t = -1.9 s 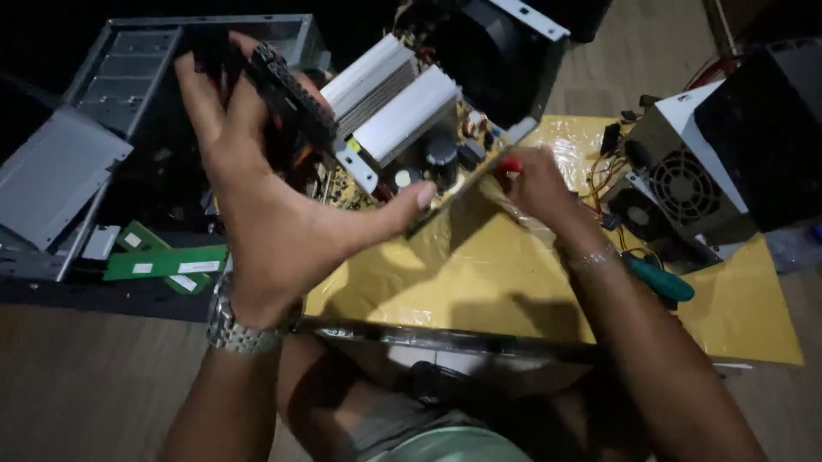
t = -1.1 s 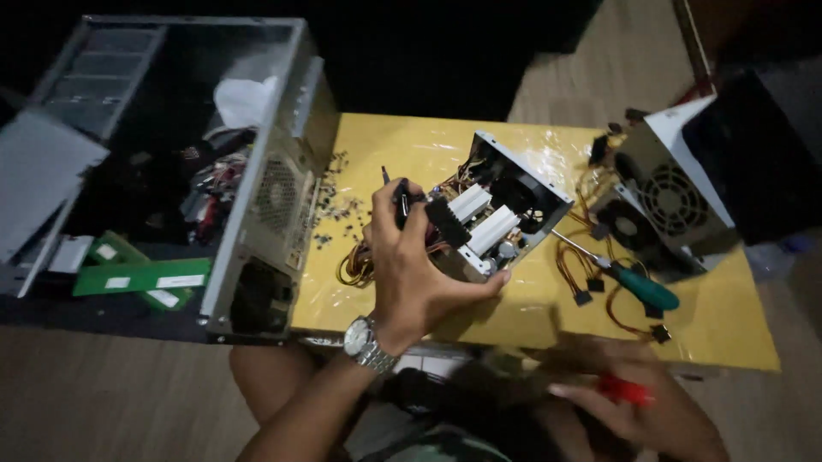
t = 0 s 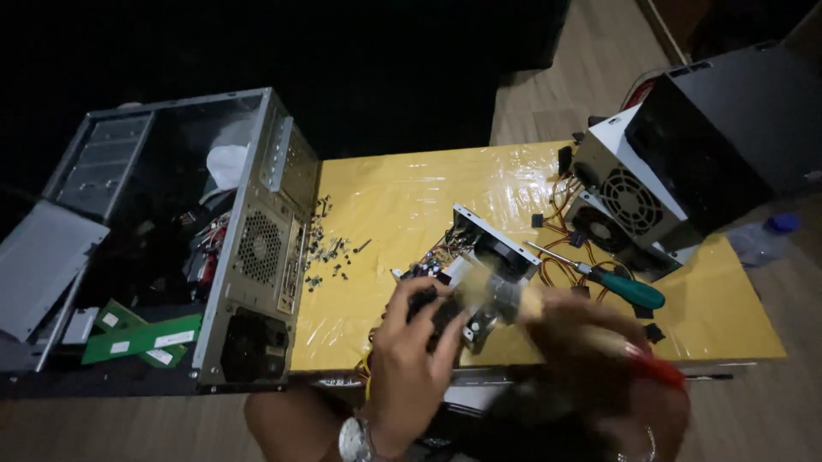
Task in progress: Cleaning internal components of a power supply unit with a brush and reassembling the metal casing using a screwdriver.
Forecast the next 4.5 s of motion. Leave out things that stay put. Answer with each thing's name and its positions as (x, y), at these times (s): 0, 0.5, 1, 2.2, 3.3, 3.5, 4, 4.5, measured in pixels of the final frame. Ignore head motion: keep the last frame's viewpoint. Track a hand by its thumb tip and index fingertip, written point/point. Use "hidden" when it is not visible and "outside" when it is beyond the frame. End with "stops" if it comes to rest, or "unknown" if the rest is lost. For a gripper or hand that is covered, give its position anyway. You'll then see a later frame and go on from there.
open power supply unit with cables: (478, 272) (472, 275) (466, 272) (469, 266) (459, 276) (454, 279) (463, 278) (462, 282)
paintbrush with red-tipped wooden handle: (572, 331) (554, 327) (533, 330) (515, 299) (551, 327) (562, 275) (563, 339) (538, 310)
left hand: (460, 321)/(453, 298) (453, 313)/(451, 300) (444, 327)/(445, 309) (431, 325)/(437, 310) (418, 339)/(426, 344) (419, 322)/(434, 305) (470, 97)/(475, 86) (462, 158)/(456, 144)
right hand: (567, 357)/(596, 328) (510, 333)/(505, 307) (530, 353)/(543, 339) (528, 320)/(492, 317) (505, 305)/(518, 292) (529, 274)/(544, 270) (561, 367)/(575, 379) (525, 313)/(526, 296)

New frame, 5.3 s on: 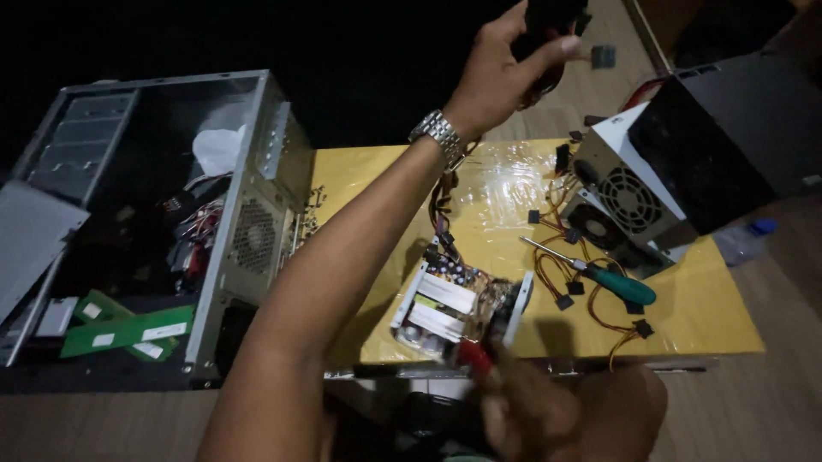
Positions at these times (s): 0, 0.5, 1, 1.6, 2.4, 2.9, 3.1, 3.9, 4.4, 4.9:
open power supply unit with cables: (456, 308) (437, 311) (431, 310) (444, 315) (441, 315) (436, 308) (435, 310) (451, 323) (455, 325) (450, 332)
paintbrush with red-tipped wooden handle: (485, 375) (464, 413) (510, 257) (522, 271) stops
left hand: (573, 45)/(567, 29) (523, 71)/(513, 58) (458, 122)/(435, 118) (460, 253)/(444, 225) (459, 275)/(461, 254) (496, 394)/(475, 337) (471, 371)/(481, 348) (473, 293)/(468, 277) (473, 299)/(483, 280) (470, 301)/(480, 287)
right hand: (496, 380)/(495, 371) (486, 410)/(447, 364) (503, 268)/(511, 250) (470, 266)/(470, 249) (470, 277)/(477, 257) (488, 251)/(470, 235) (490, 245)/(478, 239) (502, 266)/(488, 261) (518, 282)/(522, 259) (492, 309)/(505, 290)

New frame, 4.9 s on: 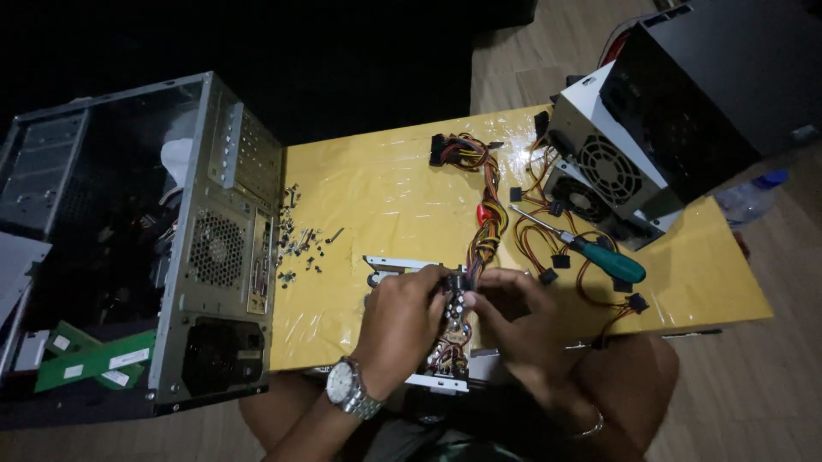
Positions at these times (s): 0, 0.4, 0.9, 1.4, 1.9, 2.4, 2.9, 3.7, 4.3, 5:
open power supply unit with cables: (424, 326) (424, 327) (422, 324) (425, 325) (426, 320) (425, 318) (420, 316) (422, 314) (410, 317) (408, 321)
left hand: (442, 293)/(451, 277) (453, 303)/(454, 290) (468, 305)/(458, 283) (468, 293)/(462, 283) (458, 288)/(461, 279) (469, 302)/(464, 281) (451, 292)/(464, 272) (480, 292)/(468, 265) (460, 276)/(445, 271) (450, 291)/(448, 289)
right hand: (466, 298)/(480, 277) (478, 301)/(475, 284) (480, 299)/(480, 280) (478, 300)/(479, 278) (478, 294)/(483, 276) (476, 295)/(485, 276) (474, 290)/(475, 276) (490, 290)/(481, 271) (462, 240)/(448, 234) (485, 271)/(469, 241)

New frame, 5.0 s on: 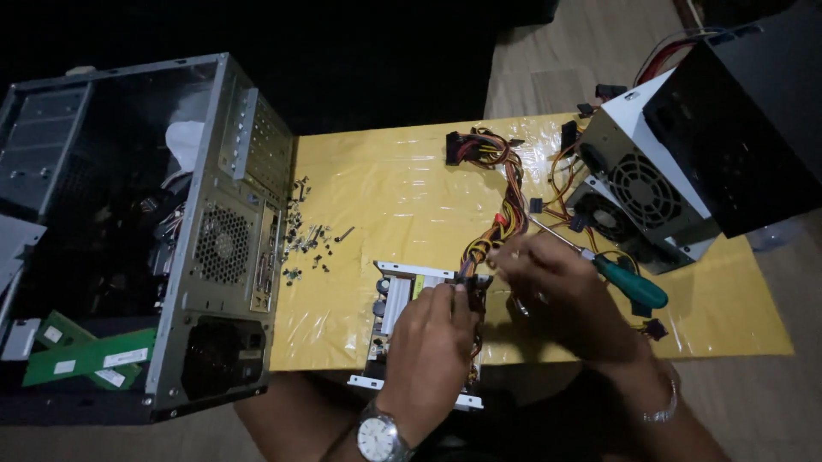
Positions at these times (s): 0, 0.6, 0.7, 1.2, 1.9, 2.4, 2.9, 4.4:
open power supply unit with cables: (421, 334) (418, 332) (422, 330) (416, 296) (435, 297) (430, 300) (428, 301) (388, 298)
paintbrush with red-tipped wooden handle: (511, 263) (511, 263) (511, 263) (504, 267) (476, 282) (477, 277) (461, 284) (478, 285)
left hand: (467, 305)/(464, 302) (435, 413)/(389, 308) (442, 397)/(393, 302) (448, 372)/(421, 241) (456, 364)/(433, 233) (442, 362)/(429, 232) (413, 297)/(416, 218) (403, 359)/(343, 265)
right hand: (504, 286)/(493, 256) (481, 411)/(468, 377) (491, 392)/(480, 366) (504, 310)/(510, 276) (439, 301)/(436, 269) (471, 295)/(443, 285) (447, 294)/(434, 274) (456, 318)/(456, 289)

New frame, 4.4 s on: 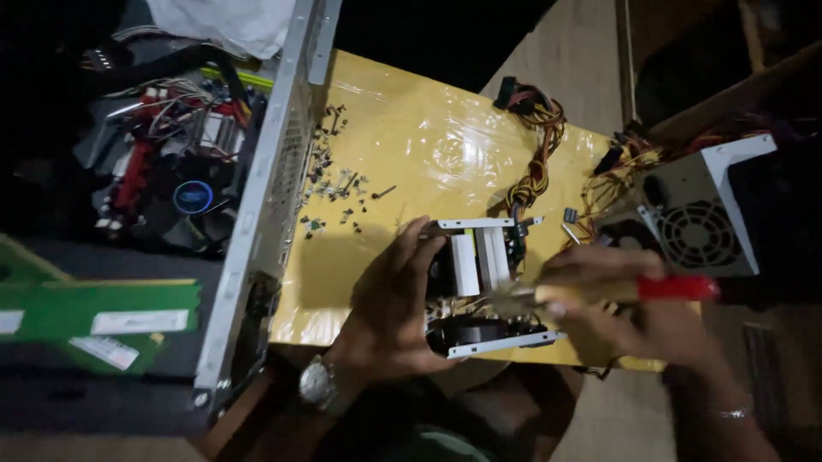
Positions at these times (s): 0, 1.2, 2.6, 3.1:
paintbrush with red-tipped wooden handle: (597, 293) (591, 285) (585, 280) (528, 300)
left hand: (475, 352)/(438, 237) (462, 333)/(438, 229) (452, 337)/(425, 215) (455, 363)/(399, 210)
right hand: (557, 320)/(549, 288) (538, 284)/(542, 267) (546, 289)/(542, 281) (454, 306)/(460, 289)

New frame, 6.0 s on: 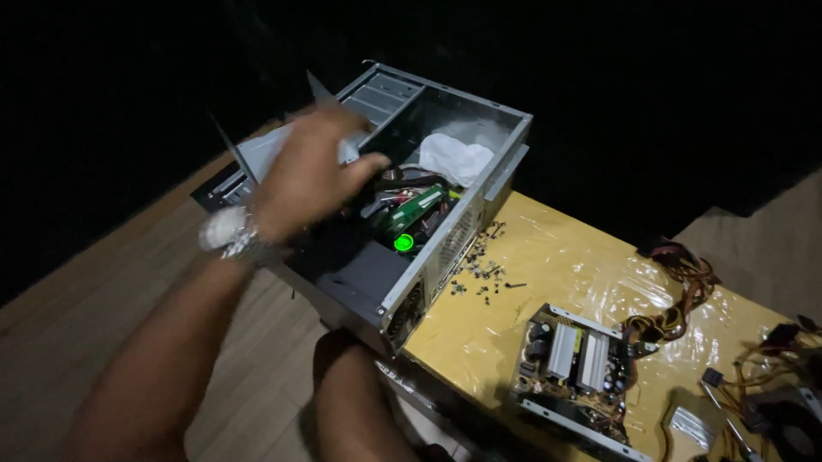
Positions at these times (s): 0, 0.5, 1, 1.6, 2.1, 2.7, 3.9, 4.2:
open power supply unit with cables: (575, 375) (575, 375) (575, 375) (575, 375) (575, 375) (575, 375) (578, 420) (612, 383)
grey metal power supply cover: (280, 151) (298, 145) (716, 361) (717, 306) (641, 344) (613, 371) (602, 365) (623, 374)
left hand: (375, 169)/(370, 144) (243, 176)/(262, 169) (514, 368)/(511, 353) (593, 270)/(595, 227) (586, 292)/(554, 240) (571, 322)/(563, 286) (546, 417)/(577, 273) (553, 418)/(666, 307)

